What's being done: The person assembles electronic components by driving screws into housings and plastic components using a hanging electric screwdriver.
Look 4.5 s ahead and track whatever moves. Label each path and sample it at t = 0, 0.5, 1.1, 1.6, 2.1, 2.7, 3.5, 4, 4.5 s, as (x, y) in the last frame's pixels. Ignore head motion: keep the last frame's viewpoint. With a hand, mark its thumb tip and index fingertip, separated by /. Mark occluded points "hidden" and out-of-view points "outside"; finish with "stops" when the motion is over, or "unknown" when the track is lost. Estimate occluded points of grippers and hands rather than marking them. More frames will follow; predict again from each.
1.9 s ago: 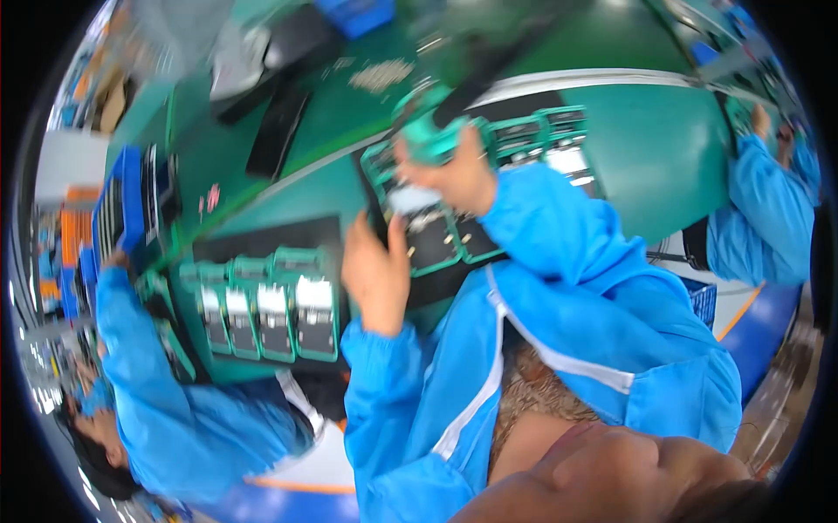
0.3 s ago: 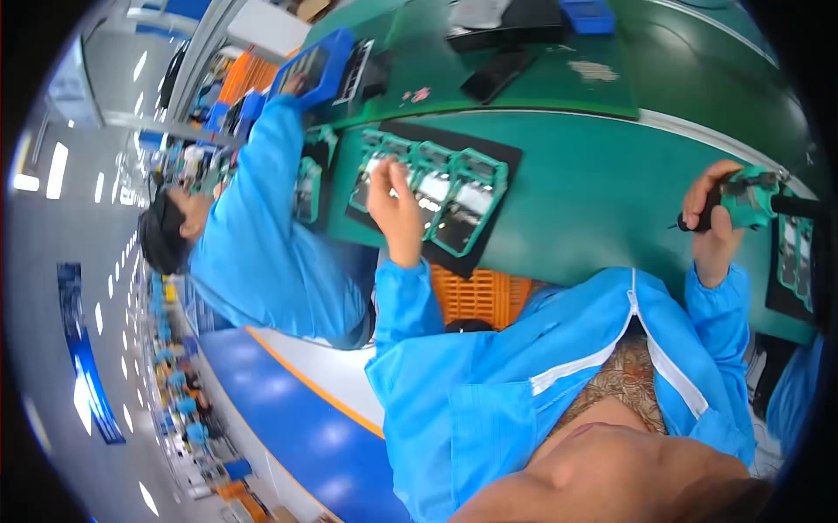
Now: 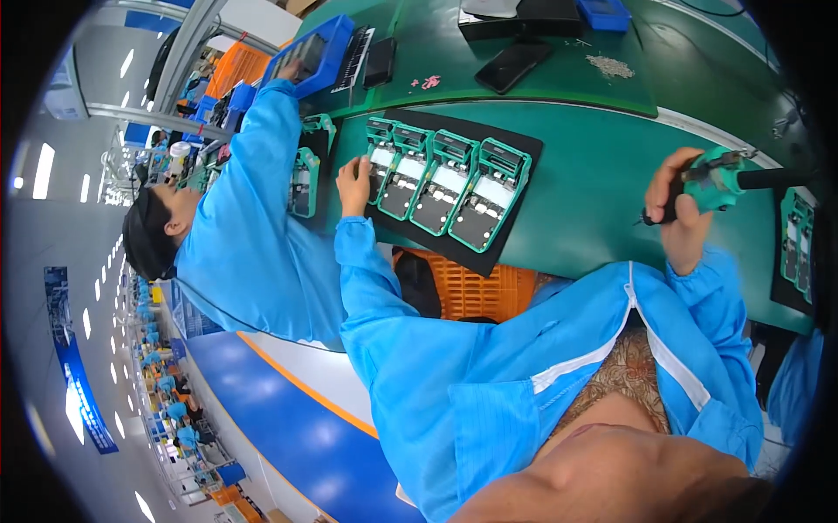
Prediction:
green and black electric screwdriver: (700, 183) (606, 131) (550, 143) (540, 163) (524, 164) (464, 177) (450, 163) (507, 149) (521, 155)
black mat with four green housings: (441, 183) (461, 171) (396, 163) stops
left hand: (364, 160)/(357, 157) (405, 170)/(388, 160) (377, 133)/(369, 131) (452, 62)/(450, 57) (436, 46)/(435, 44) (475, 175)/(479, 168) (472, 175)/(471, 158) (407, 81)/(407, 78) (402, 67)/(403, 62)
right hand: (677, 193)/(672, 157) (576, 136)/(584, 116) (524, 136)/(543, 114) (498, 160)/(545, 131) (482, 159)/(529, 131) (441, 226)/(477, 140) (416, 179)/(474, 124) (473, 154)/(505, 122) (493, 154)/(511, 127)

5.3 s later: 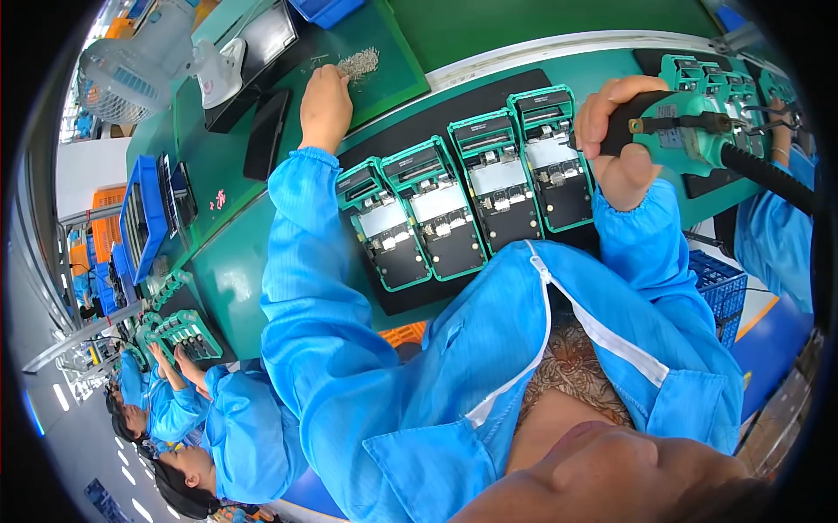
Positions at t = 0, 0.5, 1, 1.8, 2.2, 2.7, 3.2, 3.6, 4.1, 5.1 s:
green and black electric screwdriver: (665, 131) (633, 124) (640, 153) (608, 97) (627, 99) (623, 101) (612, 119) (604, 124) (601, 128) (568, 185)
left hand: (346, 78)/(339, 78) (306, 80)/(302, 79) (503, 185)/(503, 175) (505, 164)/(497, 132) (349, 73)/(344, 67) (349, 85)/(340, 78) (356, 81)/(350, 82) (348, 78)/(344, 80) (343, 74)/(339, 78) (463, 203)/(460, 194)
right hand: (620, 152)/(612, 91) (581, 142)/(588, 90) (599, 197)/(575, 110) (559, 131)/(544, 78) (577, 121)/(564, 73) (583, 120)/(567, 78) (572, 150)/(554, 90) (559, 151)/(547, 101) (542, 156)/(543, 111) (585, 255)/(502, 129)

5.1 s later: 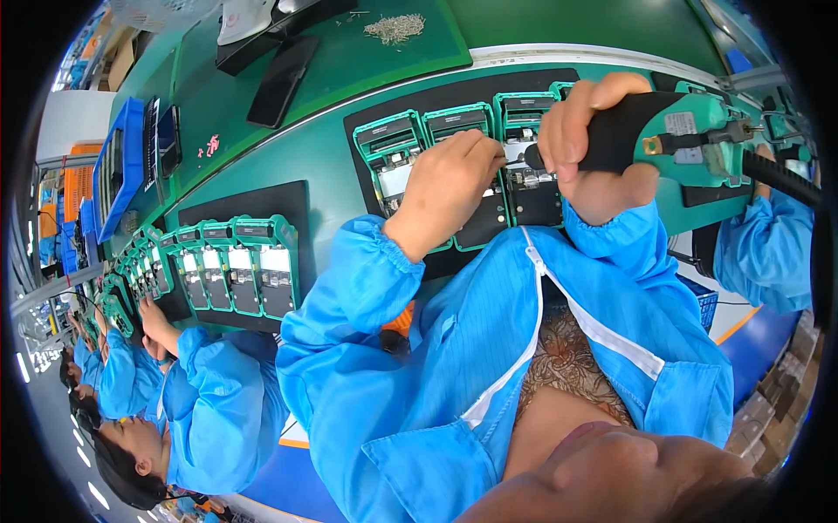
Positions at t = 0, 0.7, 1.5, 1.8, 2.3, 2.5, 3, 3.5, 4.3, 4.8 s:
green and black electric screwdriver: (655, 139) (594, 136) (582, 123) (576, 121) (566, 123) (565, 122) (579, 161) (528, 190) (476, 110) (458, 123)
black mat with four green housings: (498, 170) (498, 170) (498, 170) (498, 170) (498, 170) (498, 170) (498, 170) (498, 170) (482, 177) (577, 193)
small silver screw: hidden hidden hidden (347, 26) (387, 60) (416, 118) (471, 192) (458, 195) hidden hidden
left hand: (495, 166)/(495, 157) (460, 129)/(450, 116) (363, 29)/(355, 29) (342, 29)/(338, 17) (379, 66)/(381, 61) (412, 126)/(405, 124) (468, 201)/(457, 197) (454, 203)/(446, 200) (368, 180)/(357, 165) (351, 222)/(333, 209)
right hand: (673, 192)/(593, 88) (586, 183)/(539, 89) (537, 154)/(527, 87) (536, 154)/(524, 88) (529, 151)/(514, 97) (515, 150)/(510, 103) (613, 212)/(523, 112) (520, 262)/(474, 132) (432, 146)/(423, 95) (421, 161)/(414, 112)

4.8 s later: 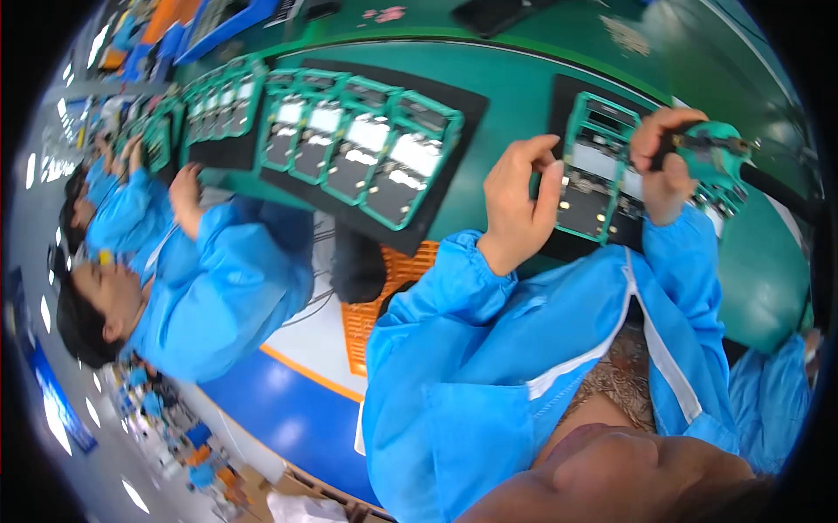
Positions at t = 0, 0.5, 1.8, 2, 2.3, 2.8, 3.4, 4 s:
green and black electric screwdriver: (703, 154) (754, 229) (298, 173) (355, 156) (638, 172) (557, 98) (588, 131) (592, 126)
black mat with four green housings: (356, 146) (366, 134) (412, 143) (412, 133) (414, 122) (408, 122) stops
left hand: (549, 160)/(543, 138) (284, 120)/(261, 123) (340, 128)/(347, 112) (337, 122)/(345, 106) (325, 117)/(322, 95) (340, 119)/(317, 95) (382, 13)/(380, 8) outside
right hand: (671, 159)/(663, 117) (740, 239)/(734, 169) (257, 174)/(303, 129) (302, 158)/(360, 106) (571, 142)/(616, 128) (505, 93)/(532, 73) (552, 126)/(581, 97) (546, 122)/(573, 88)

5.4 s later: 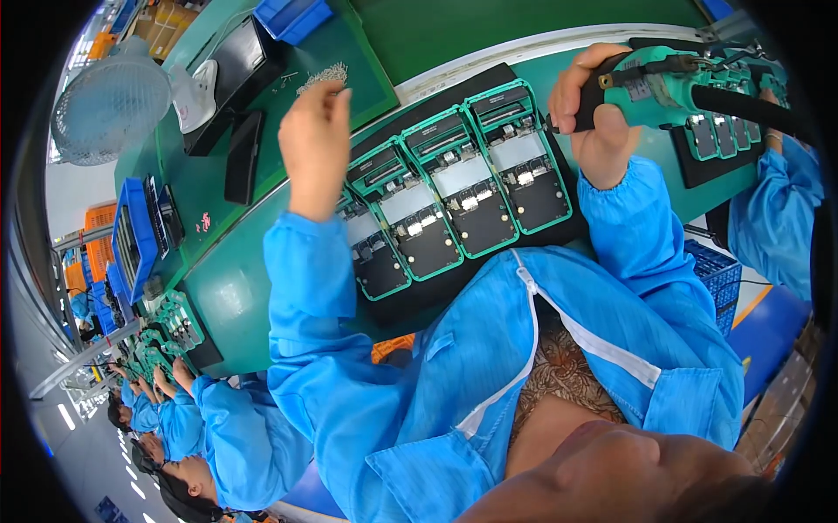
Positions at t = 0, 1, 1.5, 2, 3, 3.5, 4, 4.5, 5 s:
green and black electric screwdriver: (642, 89) (615, 95) (640, 125) (614, 165) (568, 126) (546, 123) (529, 121) (529, 141) (470, 207)
left hand: (350, 94)/(343, 89) (330, 99)/(326, 94) (361, 95)/(362, 86) (486, 189)/(487, 177) (399, 127)/(391, 117) (313, 119)/(312, 114) (321, 98)/(315, 95) (300, 94)/(295, 93) (420, 201)/(413, 195)
right hand: (599, 109)/(579, 55) (563, 112)/(562, 76) (630, 180)/(570, 72) (632, 263)/(554, 113) (507, 169)/(498, 93) (479, 147)/(479, 108) (479, 159)/(478, 102) (492, 195)/(476, 101) (473, 293)/(416, 128)

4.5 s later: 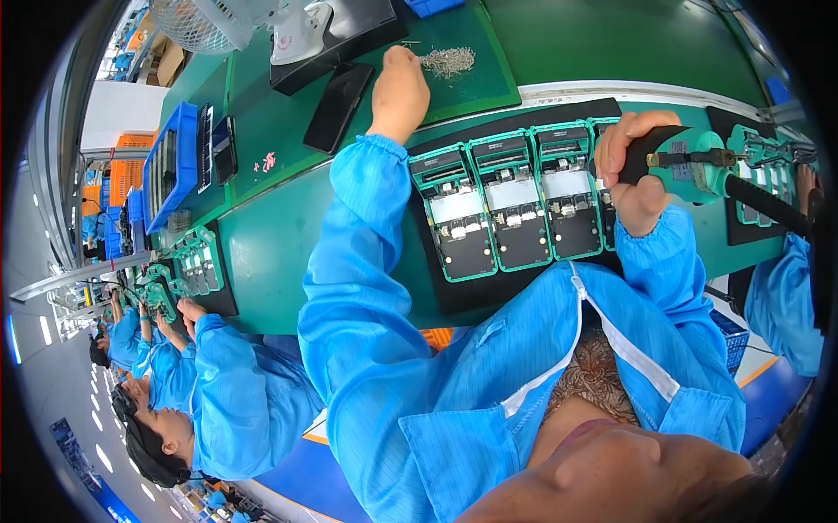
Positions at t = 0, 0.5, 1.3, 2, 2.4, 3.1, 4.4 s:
green and black electric screwdriver: (674, 163) (667, 190) (637, 172) (605, 156) (600, 155) (609, 149) (528, 169)
left hand: (420, 63)/(413, 61) (529, 193)/(527, 186) (510, 169)/(502, 157) (429, 102)/(427, 101) (426, 82)/(422, 74) (403, 88)/(397, 81) (410, 188)/(391, 161)
right hand: (654, 191)/(631, 122) (673, 246)/(616, 123) (583, 198)/(579, 124) (546, 178)/(552, 137) (540, 174)/(546, 138) (555, 173)/(555, 129) (479, 204)/(477, 137)

